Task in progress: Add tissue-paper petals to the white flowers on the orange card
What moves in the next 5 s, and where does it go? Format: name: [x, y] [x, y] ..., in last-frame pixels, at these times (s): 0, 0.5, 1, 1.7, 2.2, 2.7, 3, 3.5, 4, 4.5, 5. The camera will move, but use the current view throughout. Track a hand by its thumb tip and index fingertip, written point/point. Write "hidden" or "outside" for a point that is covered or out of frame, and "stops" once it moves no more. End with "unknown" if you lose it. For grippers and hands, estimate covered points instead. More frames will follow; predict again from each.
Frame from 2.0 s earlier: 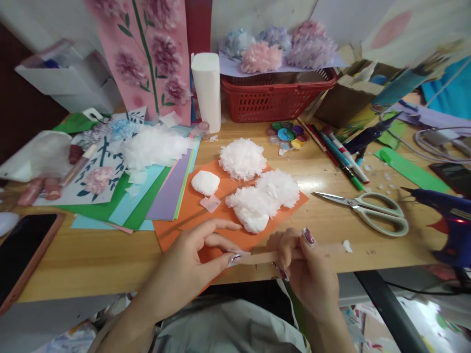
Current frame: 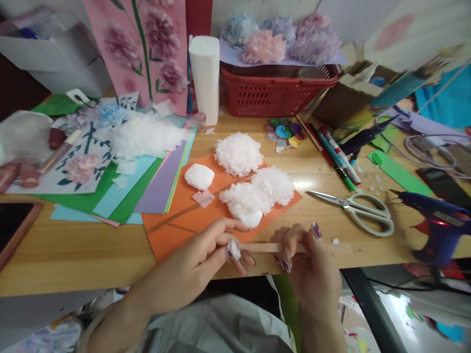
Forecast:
pointed wooden stick: [296, 248] [299, 258] [323, 243] [307, 225] [308, 225] [313, 232] [305, 232] [313, 233] [311, 230] [304, 251] [299, 252]
small white tissue-paper piece: [233, 250] [239, 257] [236, 257] [250, 211] [252, 205] [253, 208] [253, 207] hidden hidden hidden hidden
small white tissue-paper square: [204, 197] [204, 197] [204, 197] [204, 197] [204, 197] [204, 197] [204, 197] [204, 197] [205, 199] [231, 241] [233, 245]
left hand: [235, 243]/[247, 233] [243, 249]/[252, 230] [240, 250]/[235, 256] [245, 216]/[249, 204] [248, 203]/[255, 183] [254, 204]/[256, 188] [255, 201]/[258, 185] [194, 186]/[195, 172] [196, 195]/[194, 199] [222, 232]/[222, 227] [229, 237]/[237, 222]
right hand: [312, 225]/[289, 261] [319, 236]/[291, 271] [336, 222]/[298, 244] [305, 209]/[286, 226] [305, 210]/[287, 227] [315, 214]/[295, 238] [300, 217]/[285, 236] [312, 215]/[292, 235] [315, 213]/[297, 234] [315, 229]/[287, 260] [309, 230]/[282, 264]

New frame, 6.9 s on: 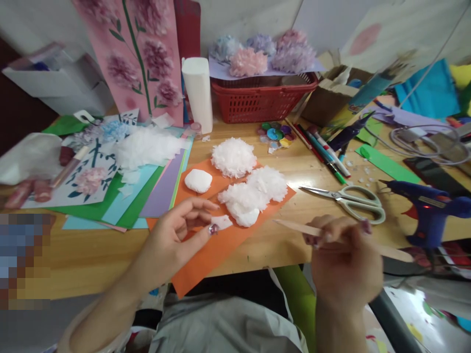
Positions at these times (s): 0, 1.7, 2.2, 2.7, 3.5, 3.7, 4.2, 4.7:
pointed wooden stick: [343, 240] [297, 229] [330, 239] [342, 247] [293, 267] [328, 257] [295, 257] [272, 268]
small white tissue-paper square: [221, 223] [192, 229] [141, 222] stops
left hand: [214, 224]/[215, 211] [180, 227]/[181, 218] [138, 221]/[142, 214] [265, 218]/[272, 230] [237, 261]/[241, 256] [205, 240]/[206, 242] [126, 224]/[141, 235] [223, 259]/[213, 295]
right hand: [356, 220]/[330, 246] [296, 230]/[278, 216] [335, 240]/[311, 222] [358, 250]/[324, 231] [317, 269]/[278, 275] [359, 250]/[320, 261] [324, 256]/[290, 258] [287, 261]/[262, 266]

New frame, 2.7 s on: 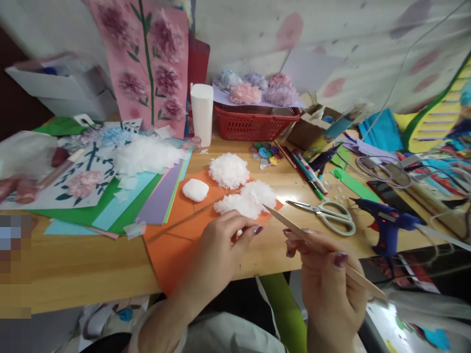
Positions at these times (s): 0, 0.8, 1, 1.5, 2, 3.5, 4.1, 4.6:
pointed wooden stick: [320, 248] [283, 266] [310, 257] [284, 257] [266, 267] [274, 256] [245, 273] [84, 309]
left hand: [258, 226]/[264, 237] [234, 264]/[240, 257] [205, 245]/[208, 245] [142, 223]/[151, 236] [224, 260]/[211, 297] outside outside outside
right hand: [332, 251]/[307, 235] [302, 266]/[271, 273] [332, 250]/[304, 260] [307, 255]/[281, 258] [278, 261]/[257, 266] [282, 252]/[270, 250] [251, 266]/[236, 268] outside

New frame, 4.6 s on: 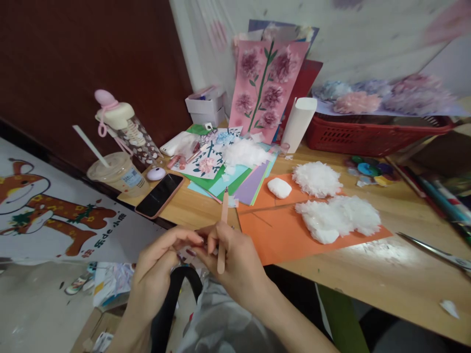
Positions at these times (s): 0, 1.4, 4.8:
pointed wooden stick: [223, 229] [215, 223] hidden
left hand: [180, 256]/[195, 242] [170, 243]/[169, 225] [232, 157]/[233, 158]
right hand: [196, 249]/[214, 253] [194, 240]/[220, 242] unknown

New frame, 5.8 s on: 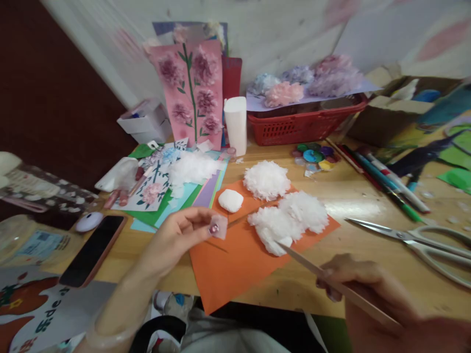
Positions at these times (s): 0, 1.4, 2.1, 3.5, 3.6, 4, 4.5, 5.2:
pointed wooden stick: [336, 283] [340, 285] [344, 289] [345, 291] [343, 292] [343, 292] [362, 289] [342, 258]
small white tissue-paper square: [219, 227] [272, 264] [273, 265] [274, 263] [274, 263] [273, 263] [262, 256] [273, 236]
left hand: [219, 226]/[219, 220] [268, 259]/[272, 256] [272, 257]/[276, 256] [272, 263]/[279, 253] [274, 264]/[282, 258] [281, 273]/[283, 258] [264, 252]/[261, 260] [266, 237]/[277, 236]
right hand: [459, 322]/[330, 285] [414, 259]/[336, 291] [433, 266]/[349, 298] [435, 272]/[351, 298] [430, 272]/[350, 300] [429, 273]/[344, 298] [458, 273]/[359, 292] [393, 235]/[325, 251]

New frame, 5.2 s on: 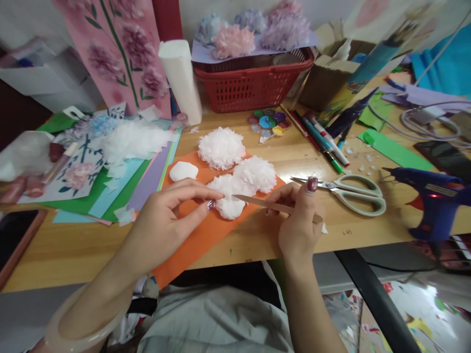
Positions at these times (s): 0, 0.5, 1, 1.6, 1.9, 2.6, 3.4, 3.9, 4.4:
pointed wooden stick: [278, 207] [281, 208] [289, 221] [274, 219] [278, 221] [283, 223] [308, 237] hidden hidden
small white tissue-paper square: [126, 216] [126, 216] [126, 216] [126, 216] [126, 216] [126, 216] [127, 215] [127, 215] [182, 231]
small white tissue-paper square: [219, 199] [231, 197] [232, 198] hidden hidden hidden hidden hidden hidden
left hand: [212, 201]/[224, 198] [226, 196]/[232, 197] [223, 195]/[231, 199] [200, 175]/[210, 178] [174, 187]/[185, 191] [228, 222]/[243, 208] unknown
right hand: [315, 177]/[267, 204] [314, 180]/[268, 207] [359, 203]/[283, 221] [308, 201]/[264, 227] [328, 203]/[270, 225] [332, 200]/[274, 227] [422, 254]/[317, 259] unknown

